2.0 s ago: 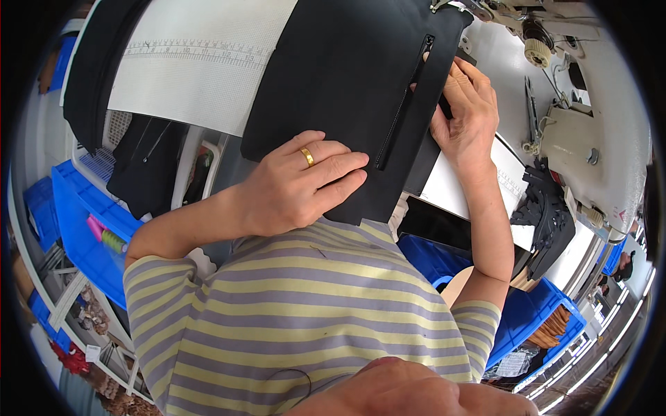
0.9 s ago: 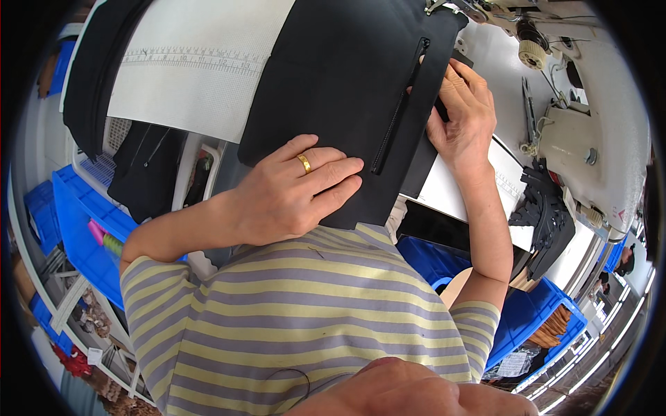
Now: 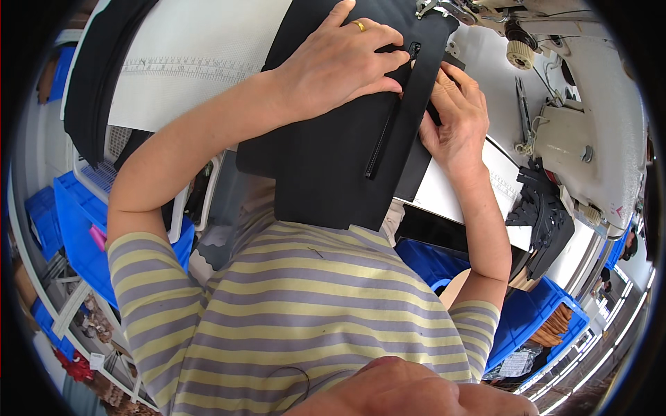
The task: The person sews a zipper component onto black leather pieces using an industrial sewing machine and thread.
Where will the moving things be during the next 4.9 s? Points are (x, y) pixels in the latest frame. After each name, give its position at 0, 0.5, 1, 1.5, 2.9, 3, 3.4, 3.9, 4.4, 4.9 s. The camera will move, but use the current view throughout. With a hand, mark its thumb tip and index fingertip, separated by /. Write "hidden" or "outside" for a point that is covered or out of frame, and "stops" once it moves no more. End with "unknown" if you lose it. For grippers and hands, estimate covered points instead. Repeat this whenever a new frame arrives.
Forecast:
black leather panel with zipper: (341, 120) (346, 118) (345, 121) (340, 119) (348, 119) (349, 112) (353, 92) (358, 92) stops
left hand: (393, 90)/(403, 58) (386, 86)/(403, 58) (384, 87)/(405, 59) (394, 86)/(403, 57) (388, 88)/(402, 62) (392, 84)/(407, 57) (395, 61)/(412, 36) stops
right hand: (417, 102)/(419, 75) (415, 106)/(417, 75) (415, 106)/(415, 75) (416, 102)/(418, 73) (404, 99)/(419, 60) (405, 92)/(421, 54) (410, 72)/(426, 38) (424, 29)/(431, 35) (464, 55)/(475, 53) (633, 228)/(629, 220)

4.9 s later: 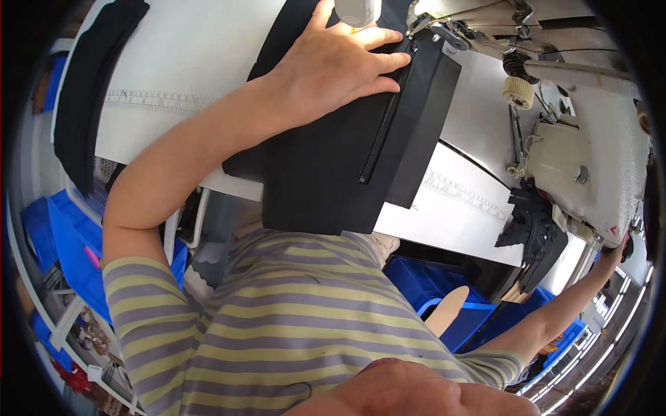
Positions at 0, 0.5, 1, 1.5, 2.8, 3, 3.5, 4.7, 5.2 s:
black leather panel with zipper: (346, 121) (346, 121) (346, 118) (346, 118) (348, 121) (349, 121) (349, 110) (353, 109) (351, 97)
metal swing-away edge guide with yellow tip: (451, 35) (451, 35) (451, 35) (451, 35) (451, 35) (451, 35) (451, 35) (446, 51) (447, 52)
left hand: (386, 83)/(403, 56) (387, 85)/(402, 58) (386, 85)/(400, 58) (387, 84)/(401, 57) (382, 87)/(399, 57) (383, 90)/(401, 57) (388, 84)/(407, 54) (387, 81)/(406, 54) (326, 208)/(347, 166)
right hand: (628, 233)/(624, 225) (620, 245)/(619, 232) (624, 232)/(620, 226) (617, 244)/(617, 235) (403, 90)/(417, 59) (405, 90)/(419, 60) (411, 81)/(420, 46) (425, 76)/(421, 49) (391, 210)/(382, 185)

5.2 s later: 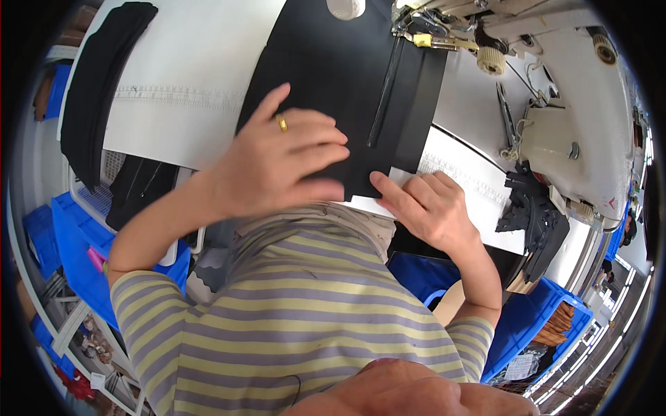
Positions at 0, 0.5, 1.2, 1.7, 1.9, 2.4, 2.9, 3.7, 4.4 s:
black leather panel with zipper: (346, 88) (395, 104) (411, 96) (411, 103) (409, 102) (410, 108) (340, 82) stops
left hand: (326, 192)/(345, 150) (347, 107)/(385, 76) (395, 89)/(426, 72) (391, 75)/(423, 64) (393, 71)/(421, 61) (346, 102)/(383, 75) (326, 168)/(350, 152) (337, 162)/(350, 152) (340, 203)/(354, 153)
right hand: (390, 197)/(379, 171) (385, 168)/(377, 145) (390, 149)/(388, 133) (378, 158)/(374, 149) (370, 158)/(366, 147) (369, 161)/(365, 148) (357, 192)/(357, 178) (360, 198)/(356, 187) (382, 204)/(383, 181)

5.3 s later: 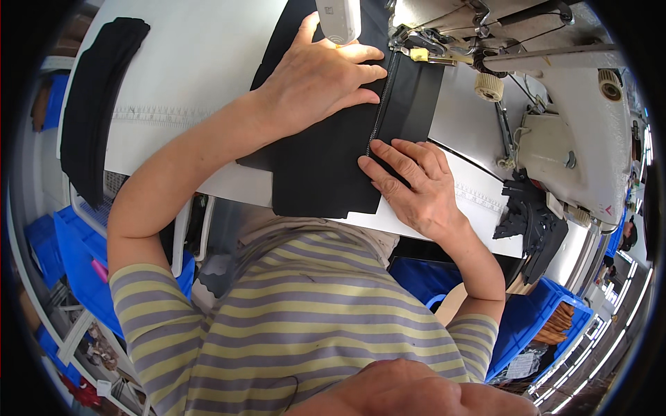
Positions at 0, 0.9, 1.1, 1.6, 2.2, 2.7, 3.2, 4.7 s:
black leather panel with zipper: (349, 120) (350, 114) (349, 128) (351, 134) (353, 127) (356, 107) (373, 49) (373, 29)
left hand: (372, 95)/(378, 72) (370, 96)/(381, 74) (369, 107)/(379, 85) (369, 115)/(379, 79) (370, 103)/(378, 67) (372, 84)/(378, 59) (368, 114)/(376, 80) (373, 81)/(381, 61)
right hand: (383, 183)/(366, 160) (382, 178)/(368, 158) (383, 174)/(368, 154) (385, 162)/(372, 143) (390, 141)/(380, 120) (394, 123)/(385, 97) (395, 114)/(388, 86) (460, 63)/(437, 57)

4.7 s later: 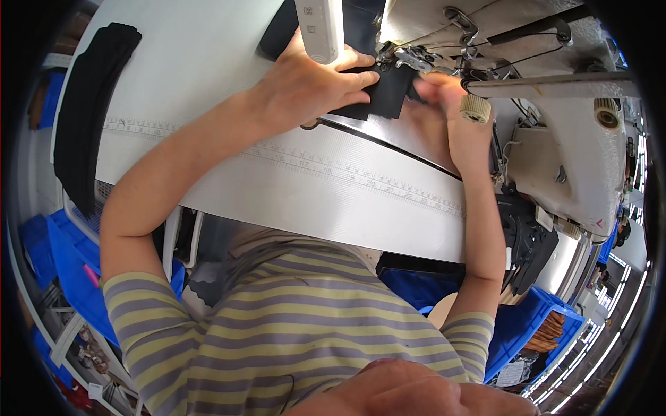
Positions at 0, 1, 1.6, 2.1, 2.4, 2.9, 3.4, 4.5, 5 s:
black leather panel with zipper: (362, 42) (363, 33) (420, 98) (422, 99) (422, 100) (423, 100) (421, 99) (428, 95) (427, 92)
sewing machine handwheel: hidden hidden hidden (621, 244) (619, 248) (616, 249) (612, 247) (608, 240) (607, 239)
left hand: (361, 96)/(369, 75) (366, 105)/(371, 67) (319, 82)/(364, 59) (333, 83)/(365, 70) (335, 84)/(366, 70) (343, 75)/(368, 66) (343, 73)/(369, 65) (342, 77)/(362, 69) (347, 76)/(364, 64)
right hand: (450, 78)/(426, 71) (398, 95)/(409, 71) (499, 207)/(518, 184) (609, 223)/(617, 220) (615, 239)/(610, 227) (617, 223)/(610, 216) (608, 241)/(607, 225) (605, 243)/(606, 227) (603, 234)/(598, 226)

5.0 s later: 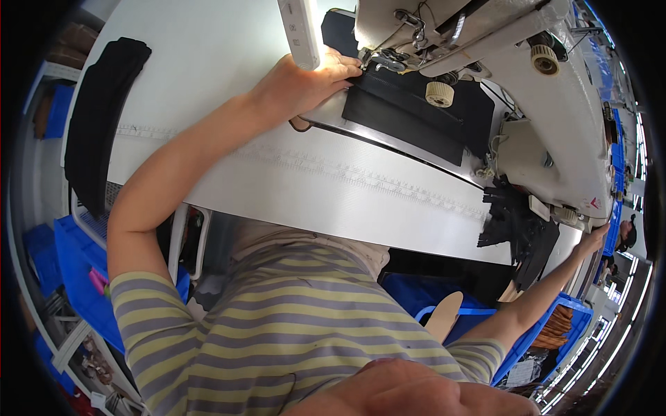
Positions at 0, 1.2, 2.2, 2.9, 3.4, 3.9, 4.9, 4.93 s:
black leather panel with zipper: (411, 94) (395, 108) (400, 114) (412, 94) (412, 94) (412, 93) (417, 92) (418, 91)
sewing machine handwheel: (609, 227) hidden hidden (623, 215) (613, 225) (623, 218) (618, 224) (619, 225)
left hand: (337, 85)/(351, 72) (357, 95)/(318, 112) (325, 127)/(341, 122) (332, 85)/(349, 77) (340, 86)/(349, 83) (332, 83)/(351, 75) (344, 82)/(355, 72) (343, 82)/(353, 72)
right hand: (604, 222)/(599, 215) (328, 206)/(333, 146) (449, 106)/(458, 105) (628, 203)/(627, 203) (607, 227)/(606, 215) (620, 205)/(616, 200) (611, 225)/(610, 212) (612, 225)/(611, 212)

